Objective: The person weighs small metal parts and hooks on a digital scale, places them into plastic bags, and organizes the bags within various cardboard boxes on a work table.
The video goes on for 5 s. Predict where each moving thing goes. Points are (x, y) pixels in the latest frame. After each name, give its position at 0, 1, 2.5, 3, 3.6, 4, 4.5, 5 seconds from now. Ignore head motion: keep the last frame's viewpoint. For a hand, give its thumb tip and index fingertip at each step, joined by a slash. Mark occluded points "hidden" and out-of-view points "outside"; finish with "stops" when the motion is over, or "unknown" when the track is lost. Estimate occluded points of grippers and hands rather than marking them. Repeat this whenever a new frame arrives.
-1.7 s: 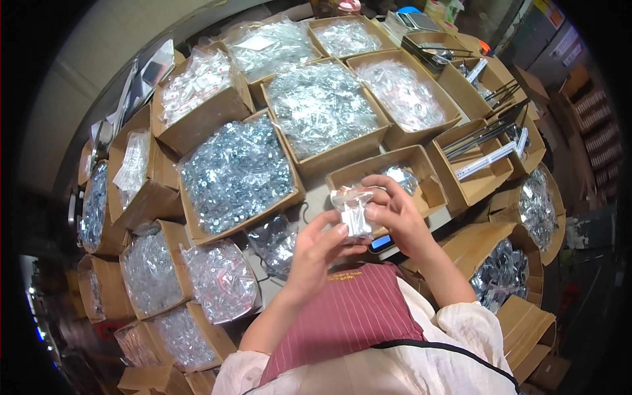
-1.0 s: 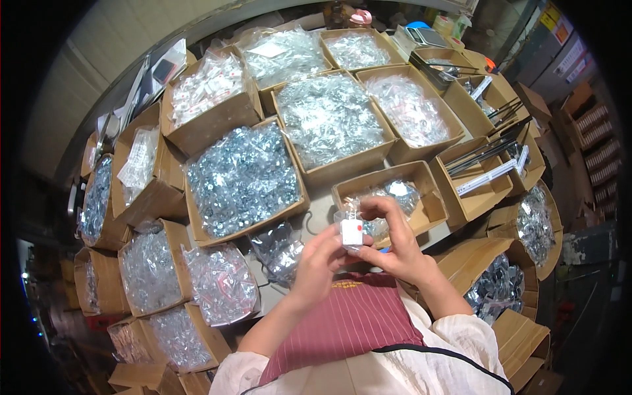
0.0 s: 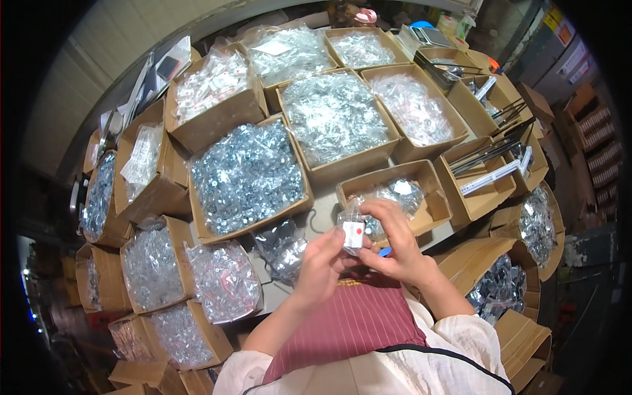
small clear bag of white parts with red dot: (353, 232) (340, 233) (419, 207) (417, 216) (462, 235) (453, 209) (475, 229) (475, 229)
small clear bag of white parts: hidden hidden hidden hidden (260, 103) (366, 197) (379, 204) (379, 204)
left hand: (338, 231)/(359, 232) (327, 230)/(348, 223) (189, 185)/(189, 172) (216, 87)/(213, 84) (255, 91)/(269, 92) (364, 166)/(357, 141) (354, 156)/(359, 155) (371, 170)/(379, 169)
right hand: (364, 250)/(365, 210) (351, 254)/(350, 215) (416, 185)/(413, 184) (417, 194)/(408, 194) (469, 214)/(463, 215) (461, 186)/(448, 188) (485, 207)/(475, 206) (484, 210)/(475, 207)

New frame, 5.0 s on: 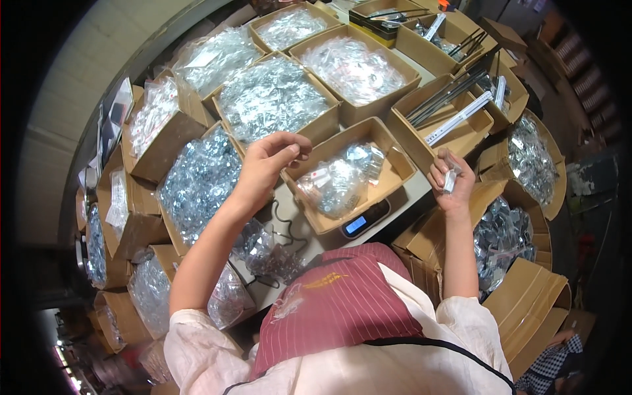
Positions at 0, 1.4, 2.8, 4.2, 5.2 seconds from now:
small clear bag of white parts with red dot: (449, 179) (420, 169) hidden (396, 160) (437, 177)
small clear bag of white parts: (316, 181) (304, 162) (253, 193) (192, 149) hidden
left hand: (297, 148)/(308, 145) (301, 165)/(309, 149) (250, 167)/(263, 173) (184, 149)/(196, 139) (160, 102)/(151, 102)
right hand: (454, 155)/(442, 155) (431, 158)/(422, 140) (417, 159)/(413, 152) (410, 159)/(393, 149) (448, 167)/(438, 166)

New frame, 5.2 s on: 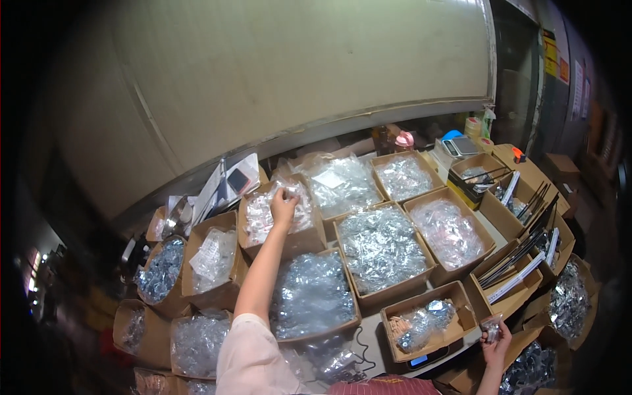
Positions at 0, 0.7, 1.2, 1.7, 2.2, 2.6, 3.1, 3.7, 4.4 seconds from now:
small clear bag of white parts with red dot: (492, 330) (496, 327) (497, 326) (496, 328) (495, 328) (494, 328) (492, 329) (460, 366) (440, 379)
small clear bag of white parts: (289, 193) (364, 261) (435, 323) (435, 323) (439, 308) (441, 310) (408, 290) (421, 317) hidden
left hand: (294, 199)/(287, 194) (405, 279)/(406, 272) (421, 293)/(424, 288) (433, 305)/(436, 303) (436, 311)/(436, 298) (431, 313)/(437, 305) (407, 291)/(415, 284) (414, 320)/(416, 294) (411, 339)/(412, 338)
right hand: (502, 322)/(495, 321) (507, 321)/(498, 318) (505, 324)/(496, 321) (504, 324)/(495, 321) (503, 324)/(494, 321) (501, 324)/(494, 321) (500, 323)/(494, 320) (458, 341)/(457, 334) (434, 354)/(434, 348)

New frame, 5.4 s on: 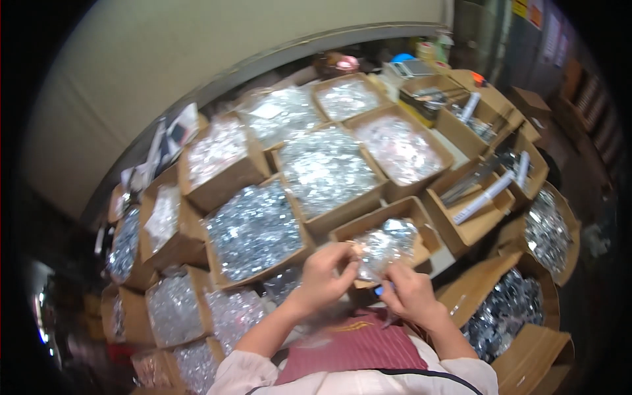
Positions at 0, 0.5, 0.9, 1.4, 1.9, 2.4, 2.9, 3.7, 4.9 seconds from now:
small clear bag of white parts with red dot: (410, 283) (418, 273) (416, 248) stops
small bag of bluish metal parts: (368, 267) (368, 267) (368, 267) (368, 267) (368, 267) (366, 268) (393, 226) (473, 257) (478, 259)
small bag of bluish metal parts: hidden hidden hidden hidden hidden hidden hidden (357, 243) (373, 251)
left hand: (356, 264)/(353, 260) (201, 159)/(202, 150) (269, 230)/(270, 218) (275, 259)/(278, 250) (274, 264)/(273, 252) (278, 258)/(279, 247) (282, 238)/(270, 224) (324, 225)/(325, 213) (317, 238)/(321, 236)
right hand: (385, 286)/(388, 278) (421, 245)/(417, 245) (420, 241)/(418, 231) (381, 236)/(376, 230) (385, 230)/(386, 228) (371, 254)/(384, 247) (417, 207)/(400, 210) (484, 239)/(476, 244) (487, 240)/(480, 252)

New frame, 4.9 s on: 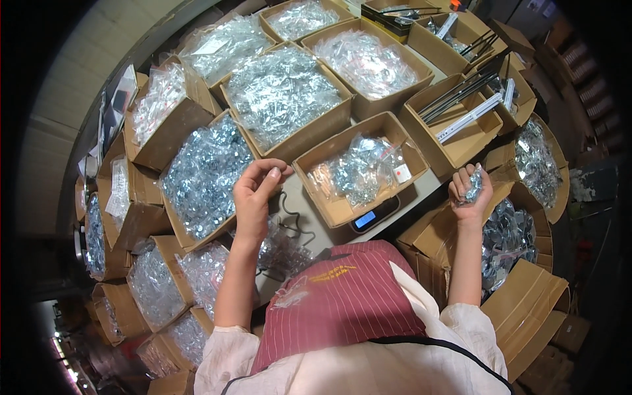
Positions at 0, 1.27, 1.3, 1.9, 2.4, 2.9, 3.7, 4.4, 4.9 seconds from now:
small bag of bluish metal parts: (472, 186) (456, 179) (457, 179) (451, 177) (452, 180) (449, 179) (461, 177) stops
small bag of bluish metal parts: (348, 178) (315, 166) (298, 165) (244, 168) hidden hidden hidden hidden hidden
small bag of bluish metal parts: hidden hidden hidden hidden (226, 180) (369, 182) stops
left hand: (277, 170)/(282, 166) (309, 171)/(305, 156) (293, 164)/(289, 149) (255, 166)/(248, 146) (234, 176)/(232, 170) (227, 167)/(223, 142) (253, 146)/(255, 118) (274, 152)/(277, 126) (348, 172)/(361, 146)
right hand: (481, 165)/(474, 177) (469, 168)/(460, 161) (471, 168)/(462, 162) (464, 165)/(455, 160) (465, 168)/(457, 164) (459, 166)/(453, 163) (473, 171)/(467, 167) stops

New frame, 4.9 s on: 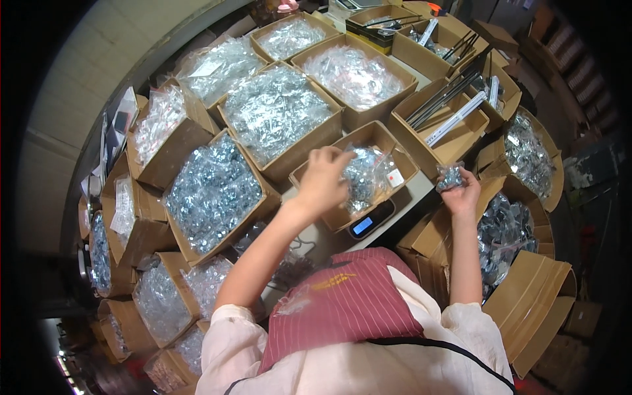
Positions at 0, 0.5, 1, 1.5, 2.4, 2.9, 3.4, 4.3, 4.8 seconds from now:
small bag of bluish metal parts: (357, 185) (360, 181) (251, 153) hidden hidden hidden hidden hidden hidden
small bag of bluish metal parts: hidden hidden hidden (178, 215) (166, 225) (322, 183) (356, 176) stops
left hand: (343, 181)/(353, 155) (353, 193)/(360, 182) (258, 150)/(254, 146) (186, 233)/(176, 217) (163, 227)/(161, 232) (312, 184)/(309, 161) (270, 180)/(266, 158) (319, 188)/(320, 172) (351, 198)/(360, 180)

